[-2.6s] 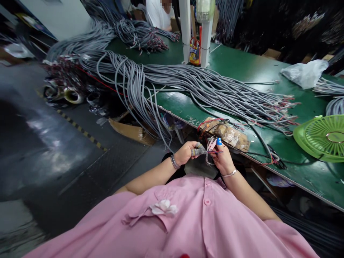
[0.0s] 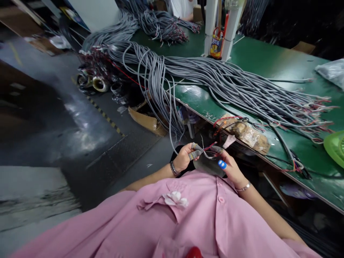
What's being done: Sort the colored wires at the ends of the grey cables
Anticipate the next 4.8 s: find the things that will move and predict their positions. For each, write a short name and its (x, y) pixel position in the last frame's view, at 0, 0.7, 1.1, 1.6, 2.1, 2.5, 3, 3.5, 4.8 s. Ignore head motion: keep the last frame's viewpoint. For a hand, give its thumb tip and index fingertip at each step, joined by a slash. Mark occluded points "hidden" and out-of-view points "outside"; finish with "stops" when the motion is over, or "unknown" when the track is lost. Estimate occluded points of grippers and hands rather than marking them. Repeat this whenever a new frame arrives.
grey cable with colored wire ends: (196, 152) (196, 152) (194, 151) (195, 153) (191, 148) (195, 157) (202, 166) (212, 153) (216, 153)
left hand: (180, 152)/(179, 150) (180, 152)/(179, 151) (178, 150)/(177, 150) (180, 153)/(178, 152) (174, 147)/(173, 146) (180, 158)/(178, 155) (184, 165)/(181, 169) (197, 154)/(197, 153) (202, 155)/(201, 154)
right hand: (198, 161)/(193, 148) (188, 156)/(187, 158) (186, 158)/(186, 164) (192, 162)/(190, 164) (192, 157)/(194, 162) (185, 156)/(184, 157) (201, 166)/(197, 168) (217, 144)/(206, 153) (222, 139)/(210, 145)

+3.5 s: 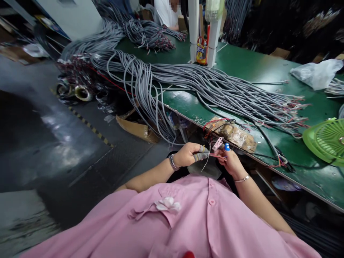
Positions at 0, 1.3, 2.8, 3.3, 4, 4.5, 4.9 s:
grey cable with colored wire ends: hidden hidden (197, 89) (200, 97) (241, 166) (197, 164) (186, 170)
thin dark metal pick: hidden hidden (268, 141) (278, 141) (294, 152) (278, 154) (265, 156)
left hand: (186, 157)/(187, 156) (191, 157)/(191, 156) (169, 108)/(171, 103) (175, 103)/(170, 100) (217, 172)/(210, 166) (178, 165)/(179, 169) (175, 174)/(173, 169)
right hand: (205, 145)/(196, 154) (209, 140)/(199, 147) (238, 138)/(230, 138) (240, 137)/(233, 135) (250, 141)/(238, 139) unknown

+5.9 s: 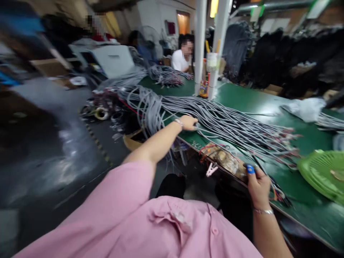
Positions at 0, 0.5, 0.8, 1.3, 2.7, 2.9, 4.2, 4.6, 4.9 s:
grey cable with colored wire ends: (197, 128) (222, 232) (193, 211) (181, 190) (179, 188) (180, 185) (178, 180) (179, 180) (179, 182)
thin dark metal pick: (261, 177) (290, 207) (271, 191) hidden hidden hidden (200, 180) stops
left hand: (178, 129)/(175, 127) (209, 226)/(203, 224) (179, 215)/(179, 214) (165, 192)/(161, 198) (165, 190)/(168, 188) (166, 186)/(168, 186) (163, 179)/(164, 177) (165, 178)/(165, 175) (164, 175)/(163, 178)
right hand: (228, 168)/(224, 165) (241, 175)/(232, 171) (232, 172)/(227, 169) (178, 191)/(177, 187) (221, 156)/(226, 152) (216, 167)/(220, 158) (174, 182)/(177, 179) (176, 180)/(177, 180) (174, 182)/(176, 183)

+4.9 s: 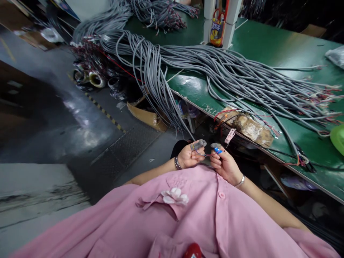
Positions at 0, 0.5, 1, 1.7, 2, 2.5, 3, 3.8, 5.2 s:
thin dark metal pick: (227, 147) (232, 148) (234, 147) hidden hidden hidden (215, 181) hidden hidden
left hand: (182, 143)/(181, 146) (181, 150)/(182, 146) (186, 150)/(188, 153) (187, 152)/(184, 154) (187, 157)/(187, 157) (186, 157)/(185, 156) (180, 151)/(183, 153) (182, 147)/(181, 143) (180, 149)/(180, 145)
right hand: (195, 150)/(196, 150) (202, 148)/(206, 150) (200, 149)/(200, 149) (193, 151)/(193, 149) (192, 151)/(192, 146) (192, 150)/(196, 143) (190, 169)/(181, 165) (198, 156)/(196, 155) (191, 157)/(195, 152)

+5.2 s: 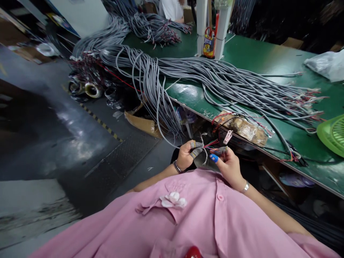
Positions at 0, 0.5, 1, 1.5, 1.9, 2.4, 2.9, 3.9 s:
thin dark metal pick: hidden (228, 155) hidden hidden hidden hidden hidden (211, 183)
right hand: (192, 156)/(195, 152) (195, 162)/(197, 157) (193, 158)/(193, 154) (195, 155)/(192, 150) (192, 152)/(195, 149) (189, 153)/(193, 149) (190, 151)/(194, 148) (187, 170)/(182, 168)

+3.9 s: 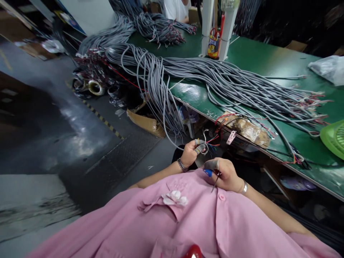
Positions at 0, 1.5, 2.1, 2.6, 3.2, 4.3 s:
grey cable with colored wire ends: (199, 146) (196, 158) (195, 152) (199, 154) stops
left hand: (185, 146)/(184, 144) (179, 157)/(181, 161) (181, 156)/(182, 153) (184, 158)/(186, 154) stops
right hand: (191, 169)/(186, 167) (195, 163)/(191, 163) (213, 158)/(211, 159) (201, 159)/(205, 165) stops

